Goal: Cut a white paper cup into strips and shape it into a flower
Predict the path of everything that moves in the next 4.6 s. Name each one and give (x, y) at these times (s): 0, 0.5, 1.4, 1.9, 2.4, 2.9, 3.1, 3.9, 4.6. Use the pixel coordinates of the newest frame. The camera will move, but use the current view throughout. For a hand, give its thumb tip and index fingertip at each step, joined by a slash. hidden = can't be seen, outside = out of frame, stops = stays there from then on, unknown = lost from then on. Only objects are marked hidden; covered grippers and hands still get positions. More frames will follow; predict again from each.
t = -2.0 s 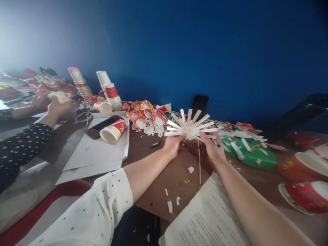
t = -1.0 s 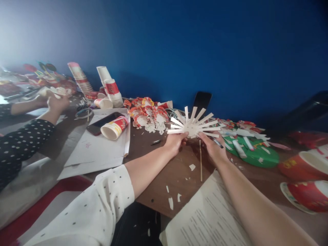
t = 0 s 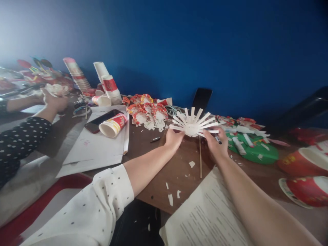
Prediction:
white paper cup cut into strips: (192, 127) (191, 130) (188, 132) stops
black and silver pen: (218, 139) (211, 138) (215, 140) (207, 138) (208, 137) (205, 137) stops
left hand: (185, 131)/(182, 129) (188, 141)/(190, 142) (190, 150)/(189, 150) (190, 152)/(188, 150) (191, 152)/(189, 149) stops
right hand: (205, 130)/(208, 129) (201, 134)/(204, 135) (205, 129)/(201, 126) (198, 134)/(198, 130) (196, 134)/(197, 133) (194, 135)/(195, 135) stops

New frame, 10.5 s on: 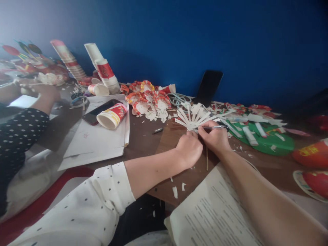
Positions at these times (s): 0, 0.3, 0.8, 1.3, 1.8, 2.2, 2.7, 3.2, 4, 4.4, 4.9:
white paper cup cut into strips: (192, 123) (192, 123) (192, 123) (192, 124) (193, 124) (193, 124) (196, 120) (204, 111) (183, 106) (184, 107) (187, 107)
black and silver pen: (212, 127) (212, 127) (212, 127) (212, 127) (227, 129) (222, 125) (223, 122) hidden hidden hidden hidden
left hand: (197, 144)/(195, 137) (196, 144)/(195, 138) (197, 144)/(195, 138) (197, 144)/(195, 138) (195, 146)/(192, 143) (195, 148)/(192, 145) (195, 143)/(194, 140) (198, 122)/(195, 130) (185, 112)/(183, 113) stops
right hand: (200, 127)/(200, 129) (200, 127)/(200, 129) (200, 127)/(200, 129) (200, 127)/(201, 129) (219, 117)/(215, 112) (209, 120)/(220, 115) (214, 118)/(221, 116) unknown

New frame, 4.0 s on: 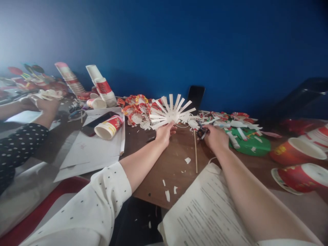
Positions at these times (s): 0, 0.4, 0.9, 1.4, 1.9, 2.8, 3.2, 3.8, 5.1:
white paper cup cut into strips: (173, 116) (174, 117) (176, 117) (175, 116) (185, 118) (193, 125) (191, 128) (189, 128) (178, 117)
black-handled scissors: (202, 131) (201, 129) (202, 130) (206, 126) (192, 130) (205, 125) (204, 124) (202, 124) (190, 133)
left hand: (175, 121)/(173, 122) (174, 121)/(173, 123) (174, 121)/(174, 122) (174, 121)/(173, 122) (185, 124)/(183, 124) (181, 126)/(185, 123) (185, 132)/(186, 130) (189, 136)/(190, 128) (180, 120)/(182, 124)
right hand: (205, 131)/(204, 126) (208, 130)/(208, 128) (203, 134)/(204, 131) (207, 122)/(209, 122) (187, 125)/(190, 124) (199, 127)/(200, 123) (197, 129)/(199, 125) (195, 128)/(196, 123) (182, 135)/(182, 136)

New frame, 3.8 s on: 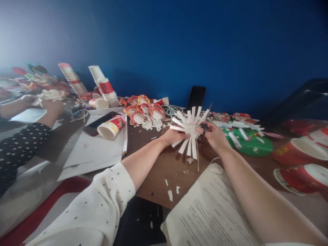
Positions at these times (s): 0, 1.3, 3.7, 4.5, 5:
white paper cup cut into strips: (191, 128) (181, 117) stops
black-handled scissors: (204, 124) (192, 134) stops
left hand: (192, 136)/(192, 129) (182, 120)/(184, 124) (184, 121)/(183, 127) (182, 120)/(182, 124) (184, 121)/(183, 124)
right hand: (197, 128)/(198, 123) (185, 136)/(184, 136) (186, 133)/(190, 139) (185, 134)/(187, 139) (187, 133)/(183, 132)

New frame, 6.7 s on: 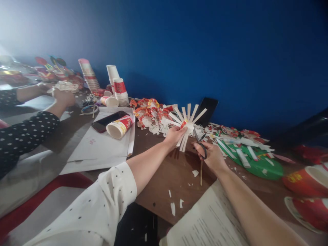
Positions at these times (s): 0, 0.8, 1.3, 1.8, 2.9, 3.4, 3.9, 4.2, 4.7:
white paper cup cut into strips: (189, 127) (190, 128) (190, 128) (193, 130) (192, 130) (194, 133) (197, 135) (198, 137) (210, 132)
black-handled scissors: (201, 145) (202, 144) (200, 144) (201, 144) (217, 136) (220, 149) hidden hidden hidden
thin wooden stick: (201, 171) (201, 171) (201, 171) (201, 171) (201, 171) (201, 171) (211, 175) (208, 174) (208, 174)
right hand: (193, 145)/(192, 146) (195, 143)/(193, 146) (193, 143)/(192, 146) (194, 142)/(195, 147) (209, 140)/(213, 136) (221, 148)/(223, 146) (207, 147)/(207, 149) (201, 139)/(201, 142) (209, 137)/(213, 138)

